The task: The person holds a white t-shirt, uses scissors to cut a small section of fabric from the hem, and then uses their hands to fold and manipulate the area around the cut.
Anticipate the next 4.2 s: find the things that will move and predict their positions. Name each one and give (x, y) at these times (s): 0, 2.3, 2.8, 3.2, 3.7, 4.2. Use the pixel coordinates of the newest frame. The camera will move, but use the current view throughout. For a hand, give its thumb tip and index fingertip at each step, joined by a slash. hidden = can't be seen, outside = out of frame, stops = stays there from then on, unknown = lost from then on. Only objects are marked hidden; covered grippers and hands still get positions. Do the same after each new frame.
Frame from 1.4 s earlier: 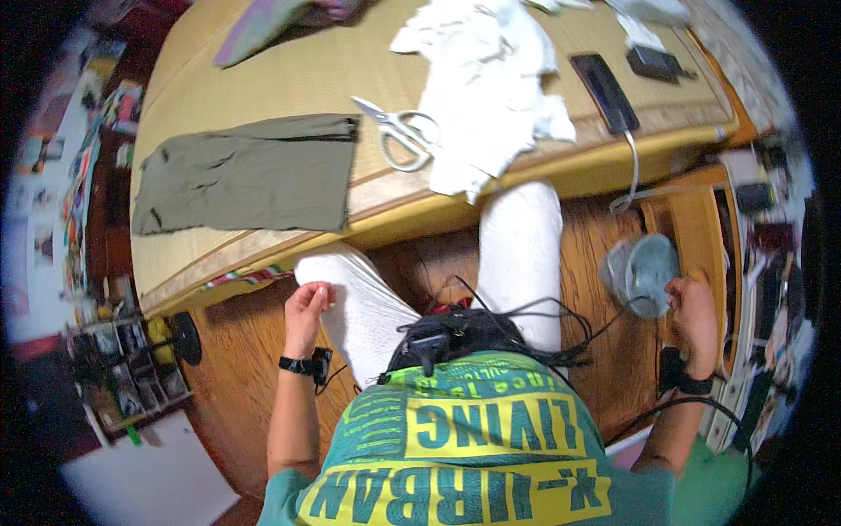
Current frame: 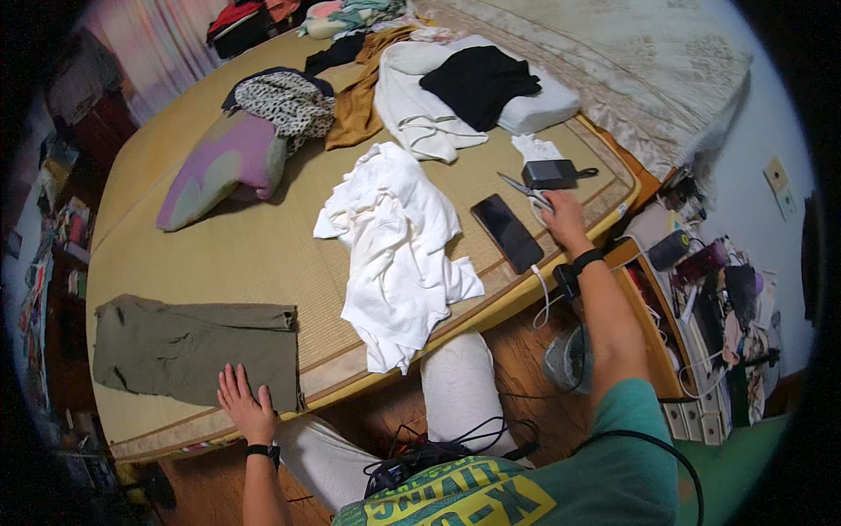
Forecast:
white t-shirt with chest print: (384, 270) (204, 312) (221, 343) (219, 336) (171, 314) (239, 310)
crumpled plain white garment: (427, 230) hidden (330, 245) stops
left hand: (262, 383)/(240, 365) (100, 333)/(91, 315) (173, 413)/(155, 412) (197, 433)/(175, 433) unknown

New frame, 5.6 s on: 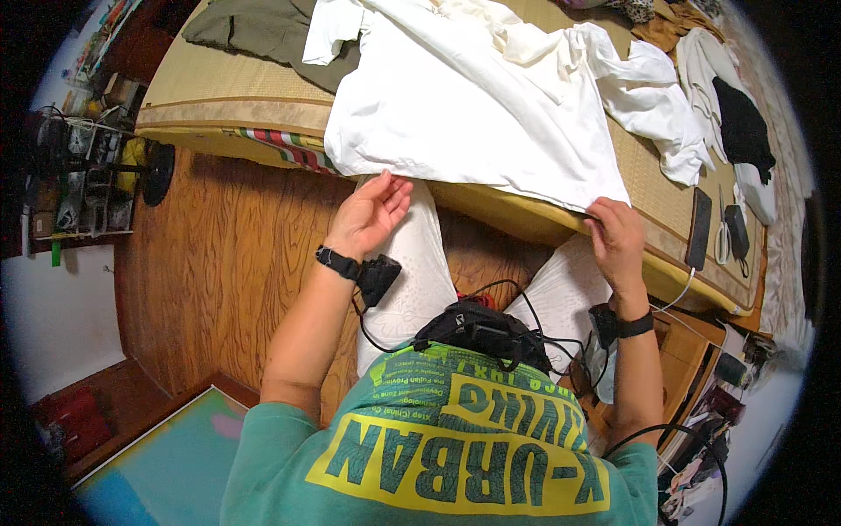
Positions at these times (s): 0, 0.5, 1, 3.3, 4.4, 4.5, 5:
white t-shirt with chest print: (467, 99) (467, 125) (473, 112) hidden (500, 110) (487, 114) (489, 115)
left hand: (389, 169)/(395, 173) (357, 219)/(364, 201) (330, 189)/(342, 188) unknown
right hand: (594, 217)/(596, 206) (611, 237)/(612, 231) (625, 212)/(637, 201) unknown

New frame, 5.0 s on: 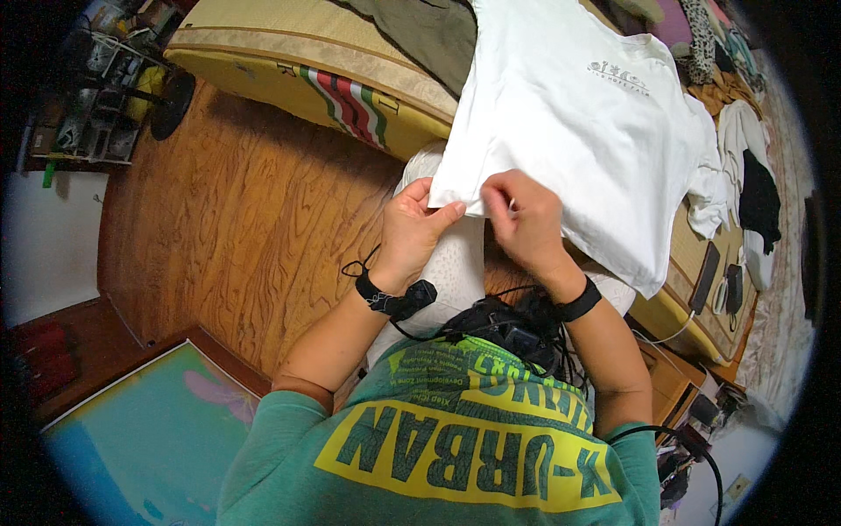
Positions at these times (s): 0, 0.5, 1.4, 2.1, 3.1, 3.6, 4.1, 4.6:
left hand: (463, 203)/(455, 182) (457, 198)/(460, 185) (501, 206)/(501, 188) (447, 183)/(459, 183) (466, 208)/(478, 209) (472, 206)/(473, 199) (472, 207)/(469, 192) (473, 206)/(475, 182)
right hand: (493, 190)/(495, 186) (497, 185)/(494, 191) (497, 199)/(497, 202) (485, 214)/(494, 193) (506, 222)/(510, 217) (497, 214)/(499, 205) (529, 192)/(528, 199) (539, 186)/(536, 185)

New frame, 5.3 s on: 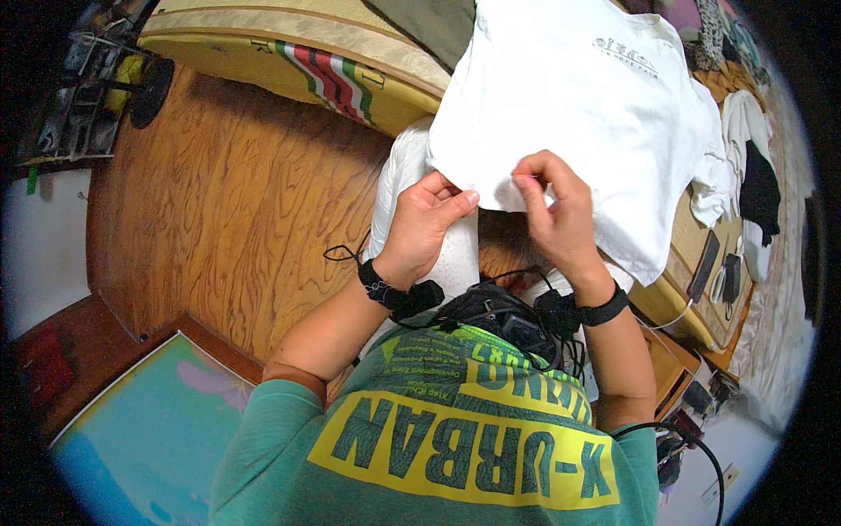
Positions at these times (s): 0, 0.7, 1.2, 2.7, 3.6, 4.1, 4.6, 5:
left hand: (474, 194)/(477, 179) (474, 187)/(478, 184) (490, 191)/(490, 192) (444, 181)/(451, 171) (395, 151)/(407, 150) (371, 139)/(383, 138) (458, 160)/(466, 159) (545, 223)/(547, 227)
right hand: (518, 178)/(520, 174) (492, 202)/(496, 206) (509, 188)/(508, 192) (495, 188)/(504, 180) (596, 224)/(597, 220) (661, 334)/(652, 349) (629, 303)/(634, 290) (576, 285)/(572, 285)

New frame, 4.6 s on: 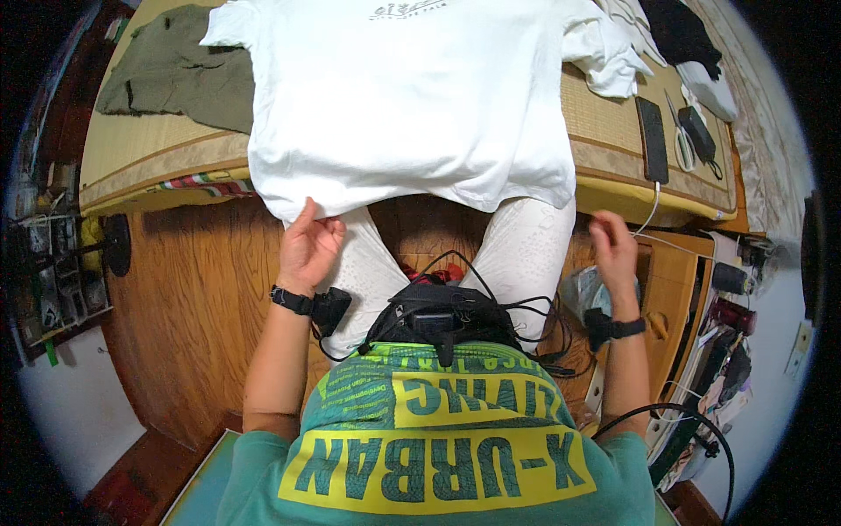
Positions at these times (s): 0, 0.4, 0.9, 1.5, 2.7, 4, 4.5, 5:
white t-shirt with chest print: (410, 92) (411, 94) (417, 94) (442, 99) (451, 76) (437, 81) (436, 84) (431, 85)
left hand: (313, 199)/(325, 192) (429, 202)/(437, 204) (419, 187)/(417, 191) (409, 177)/(411, 169) (497, 218)/(500, 194) (481, 174)/(482, 190) (499, 216)/(504, 219) (499, 215)/(501, 219)
right hand: (580, 225)/(579, 208) (494, 243)/(492, 243) (584, 196)/(575, 201) (681, 298)/(674, 297) (549, 204)/(532, 218) (533, 229)/(540, 226) (533, 222)/(540, 221) (527, 227)/(537, 225)

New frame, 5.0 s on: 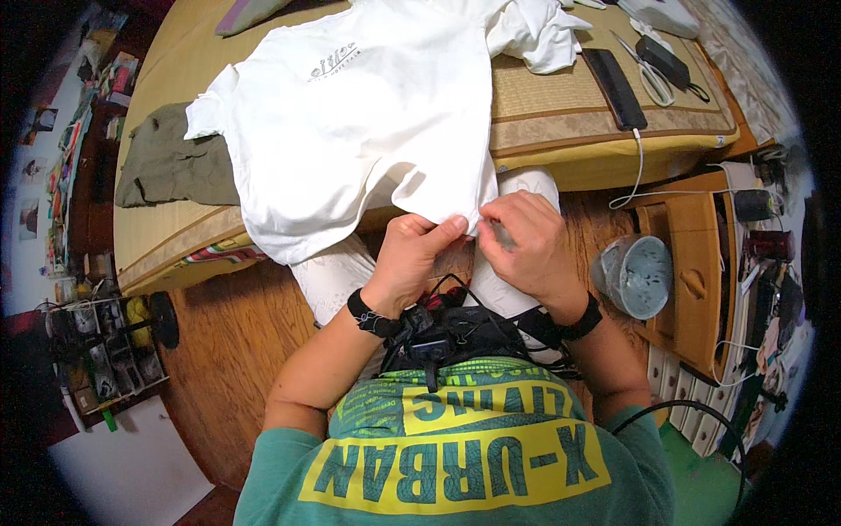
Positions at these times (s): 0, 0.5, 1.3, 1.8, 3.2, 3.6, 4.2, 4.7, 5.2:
white t-shirt with chest print: (357, 121) (360, 119) (363, 118) (360, 119) (370, 117) (370, 119) (374, 128) (354, 148) (381, 127)
left hand: (460, 218)/(467, 222) (456, 212)/(459, 218) (462, 218)/(466, 220) (435, 202)/(434, 199) (469, 240)/(474, 235) (475, 242)/(471, 253) (422, 237)/(418, 213) (312, 290)/(290, 274) (215, 191)/(222, 193)
right hand: (489, 222)/(497, 217) (496, 218)/(499, 214) (485, 227)/(485, 228) (487, 257)/(488, 259) (511, 214)/(515, 211) (496, 236)/(498, 226) (567, 205)/(566, 185) (580, 198)/(583, 187) (566, 211)/(566, 196)

